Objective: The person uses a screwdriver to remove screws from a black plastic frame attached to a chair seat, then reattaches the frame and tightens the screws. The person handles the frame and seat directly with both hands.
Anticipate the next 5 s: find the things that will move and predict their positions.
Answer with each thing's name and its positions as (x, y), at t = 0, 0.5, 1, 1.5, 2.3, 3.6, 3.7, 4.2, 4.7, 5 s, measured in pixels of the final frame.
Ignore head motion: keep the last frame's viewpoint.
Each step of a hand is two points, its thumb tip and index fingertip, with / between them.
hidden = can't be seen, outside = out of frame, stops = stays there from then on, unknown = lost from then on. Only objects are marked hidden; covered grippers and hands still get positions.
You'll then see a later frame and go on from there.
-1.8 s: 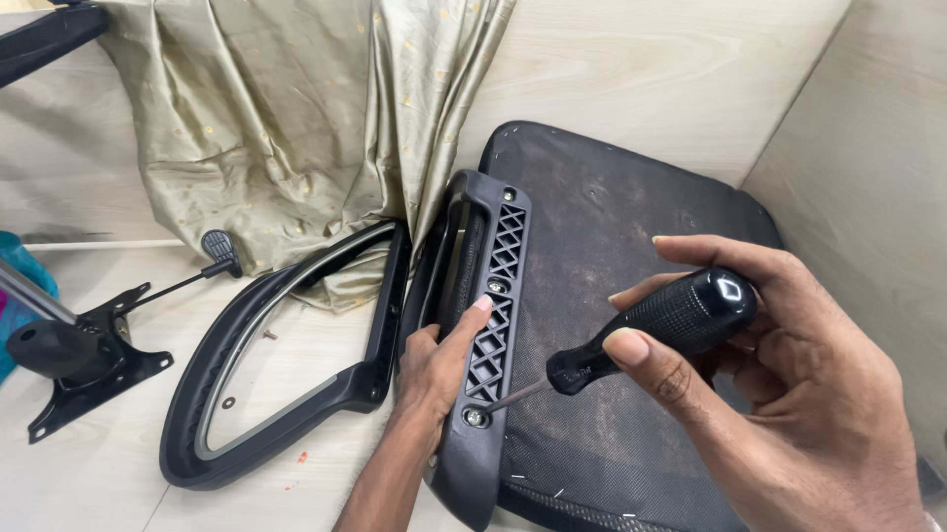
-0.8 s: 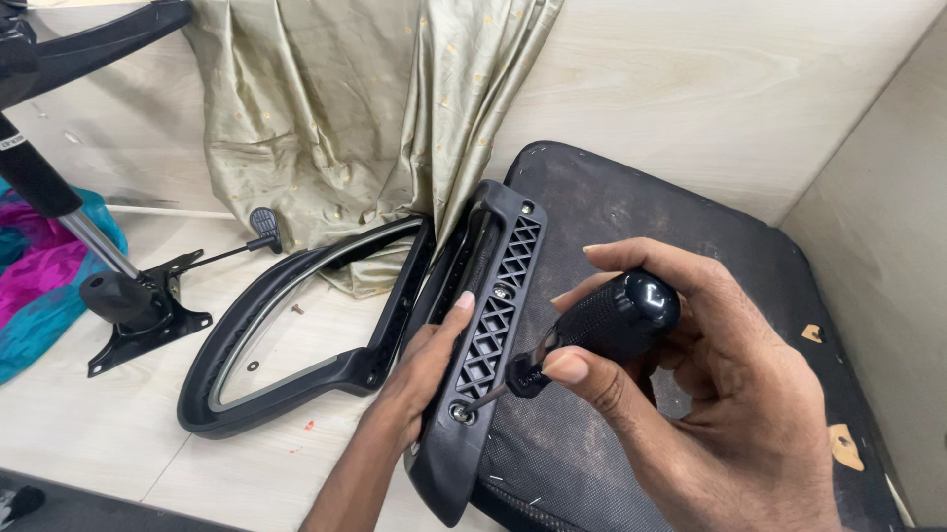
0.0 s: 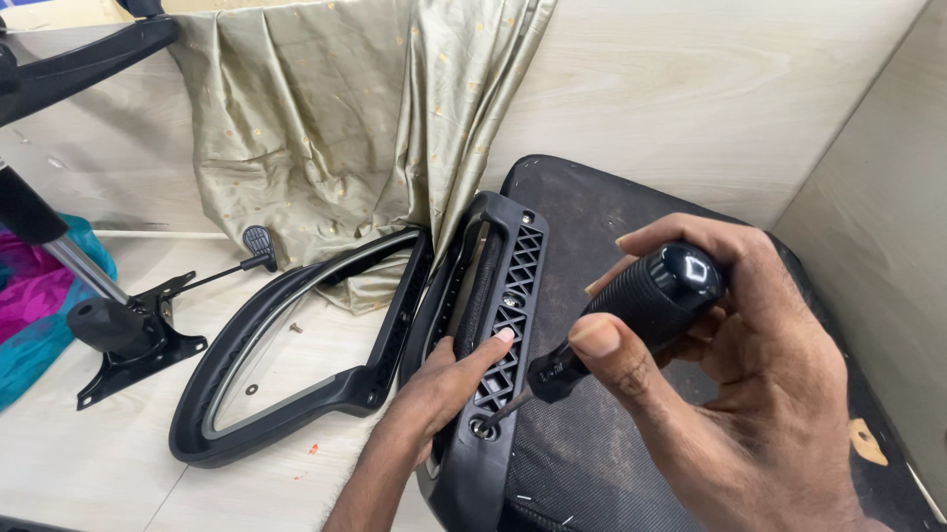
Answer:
silver screw: (482, 429) (491, 429) (483, 445) (486, 459) (489, 461) (491, 463) stops
left hand: (507, 338)/(454, 351) (512, 335)/(457, 363) (510, 334)/(459, 359) (511, 335)/(459, 359) (508, 336)/(457, 359) (509, 338)/(459, 360) (509, 338)/(459, 362) (508, 338)/(457, 358) (508, 335)/(452, 338) (522, 392)/(537, 388)
right hand: (586, 319)/(635, 255) (595, 324)/(645, 213) (623, 344)/(636, 233) (630, 330)/(632, 226) (615, 326)/(637, 231) (632, 315)/(648, 227) (669, 311)/(663, 211) (676, 318)/(668, 209) (670, 308)/(678, 198) (661, 337)/(648, 233)

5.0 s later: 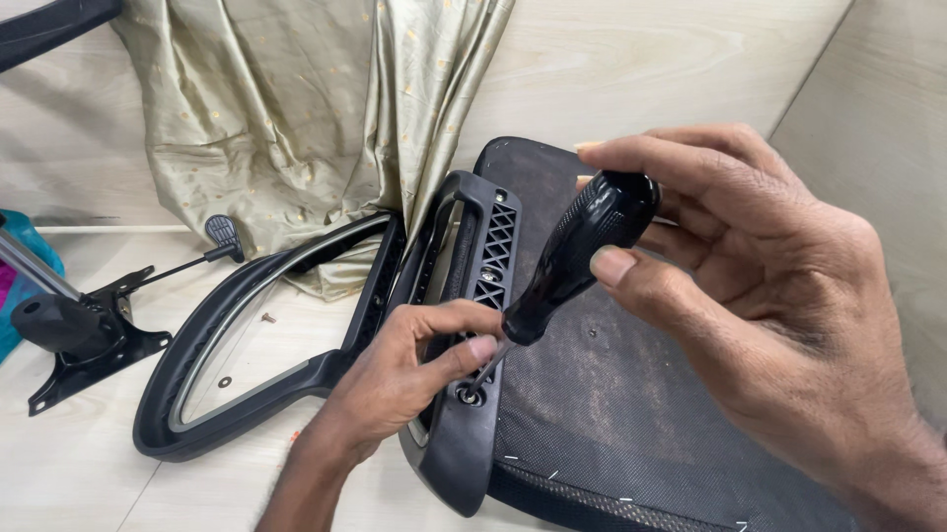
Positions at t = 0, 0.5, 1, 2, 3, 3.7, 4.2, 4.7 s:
black-handled screwdriver: (559, 275) (584, 300) (579, 295) (573, 276) (574, 277) (573, 278) (557, 264) (561, 264)
left hand: (496, 348)/(511, 347) (512, 379)/(514, 363) (513, 375)/(507, 357) (520, 385)/(506, 352) (514, 353)/(522, 342) (524, 382)/(511, 351) (475, 419)/(473, 389) (475, 405)/(470, 383)
right hand: (615, 268)/(602, 173) (596, 272)/(622, 141) (603, 257)/(630, 234) (584, 258)/(616, 163) (585, 256)/(606, 159) (576, 270)/(599, 180) (577, 254)/(593, 154) (593, 243)/(615, 155)

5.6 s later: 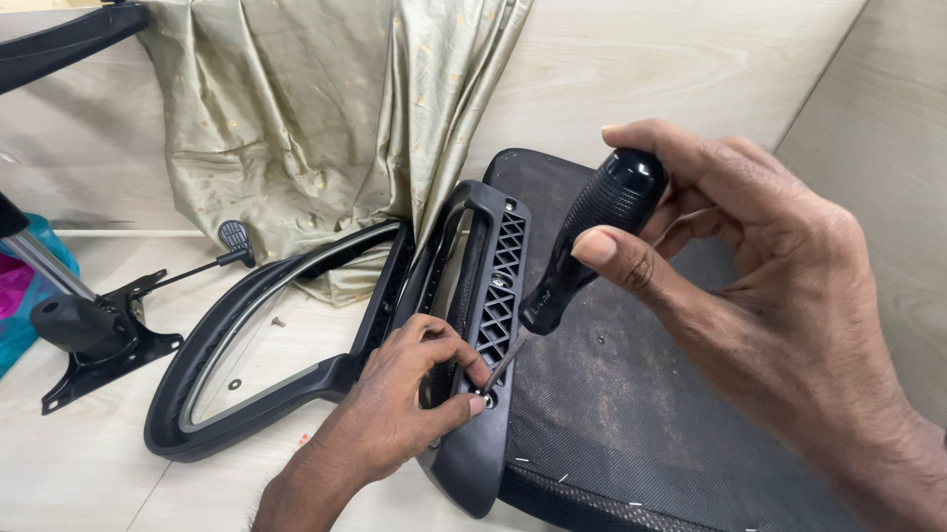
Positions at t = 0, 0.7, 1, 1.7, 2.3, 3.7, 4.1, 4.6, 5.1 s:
black-handled screwdriver: (571, 266) (573, 267) (593, 284) (585, 277) (571, 274) (574, 243) (559, 242) (578, 253) (587, 253)
silver screw: (484, 398) (483, 397) (482, 398) (476, 389) (482, 387) (494, 397) (498, 397) (500, 395) (502, 391)
left hand: (487, 409)/(480, 385) (485, 412)/(480, 390) (484, 412)/(481, 388) (491, 405)/(484, 384) (481, 405)/(478, 382) (483, 412)/(475, 394) (497, 397)/(487, 390) stops
right hand: (591, 255)/(614, 150) (627, 237)/(614, 162) (638, 235)/(676, 152) (603, 256)/(637, 150) (572, 274)/(588, 208) (574, 248)/(571, 144) (571, 246)/(583, 109) (590, 254)/(606, 131) (611, 251)/(610, 131)

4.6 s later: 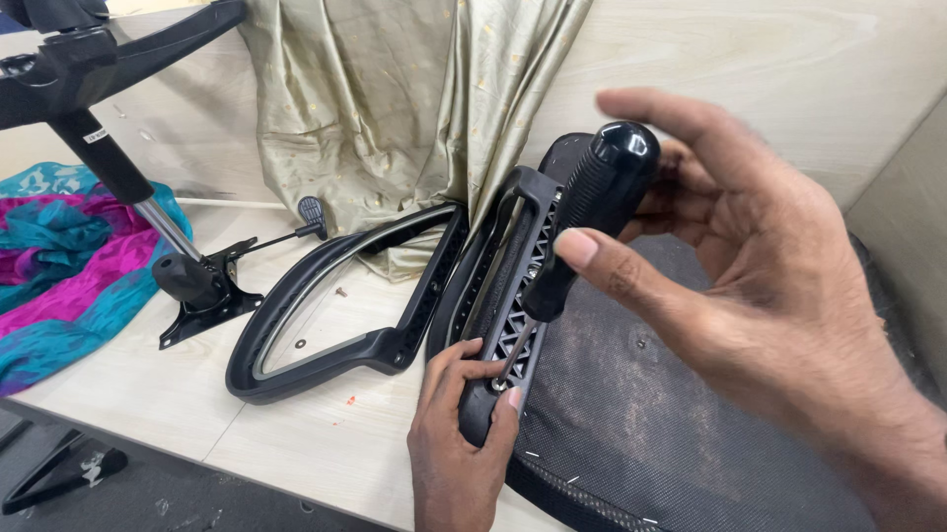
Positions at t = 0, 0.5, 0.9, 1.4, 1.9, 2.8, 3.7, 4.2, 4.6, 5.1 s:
black-handled screwdriver: (571, 248) (576, 249) (579, 253) (591, 249) (592, 249) (593, 246) (613, 248) (740, 284) (591, 323) (584, 334)
left hand: (519, 392)/(503, 369) (515, 389)/(502, 365) (515, 388)/(504, 364) (514, 390)/(504, 367) (509, 395)/(504, 366) (506, 391)/(504, 364) (510, 385)/(497, 375) (515, 381)/(507, 370) (519, 389)/(490, 384) (526, 379)/(494, 381)
right hand: (583, 250)/(611, 119) (596, 249)/(612, 119) (600, 242)/(618, 131) (639, 216)/(638, 129) (656, 204)/(655, 97) (663, 192)/(660, 90) (673, 197)/(698, 120) (774, 199)/(786, 148) (595, 325)/(578, 317) (581, 327)/(561, 329)

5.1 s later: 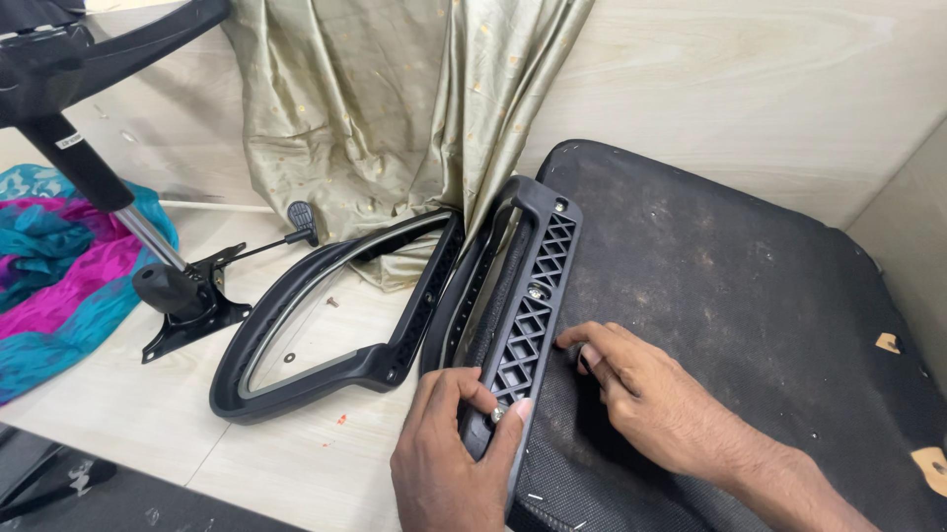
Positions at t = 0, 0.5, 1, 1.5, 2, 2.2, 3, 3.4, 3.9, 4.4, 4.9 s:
black-handled screwdriver: (586, 359) (584, 355) (573, 353) (569, 360) (573, 348) (587, 350) (587, 350) (587, 350) (587, 350) (697, 333) (653, 179)
silver screw: (499, 412) (499, 410) (494, 419) (503, 435) (504, 434) (514, 437) (354, 358) (314, 339) (306, 331) (292, 315) (292, 315)
left hand: (524, 407)/(490, 409) (529, 413)/(487, 418) (526, 427)/(494, 416) (513, 448)/(515, 427) (517, 448)/(509, 426) (523, 422)/(515, 430) (342, 304)/(335, 311) (334, 343)/(327, 345) (334, 333)/(316, 326) (475, 238)/(450, 252) (545, 251)/(527, 286)
right hand: (583, 353)/(561, 351) (581, 348)/(559, 345) (574, 351)/(558, 348) (579, 362)/(562, 347) (596, 360)/(566, 341) (564, 336)/(569, 322) (518, 367)/(564, 307) (515, 363)/(567, 306) (528, 370)/(575, 308) (615, 271)/(640, 244) (718, 47)/(713, 62)

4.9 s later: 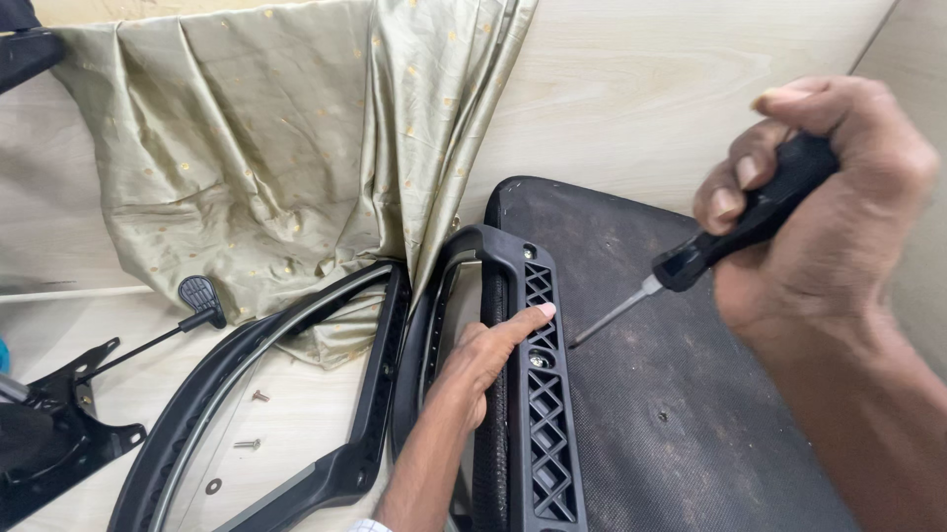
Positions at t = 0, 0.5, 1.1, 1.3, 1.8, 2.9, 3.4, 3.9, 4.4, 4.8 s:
black-handled screwdriver: (713, 245) (656, 264) (661, 265) (625, 260) (629, 261) (645, 250) (655, 261) (643, 264) (647, 271) (656, 262)
right hand: (798, 114)/(785, 128) (695, 153)/(690, 151) (679, 192)/(708, 223) (631, 208)/(696, 231) (634, 247)/(666, 240) (679, 259)/(647, 257) (635, 233)/(656, 234) (661, 288)/(602, 285) (652, 276)/(661, 261) (664, 260)/(732, 266)

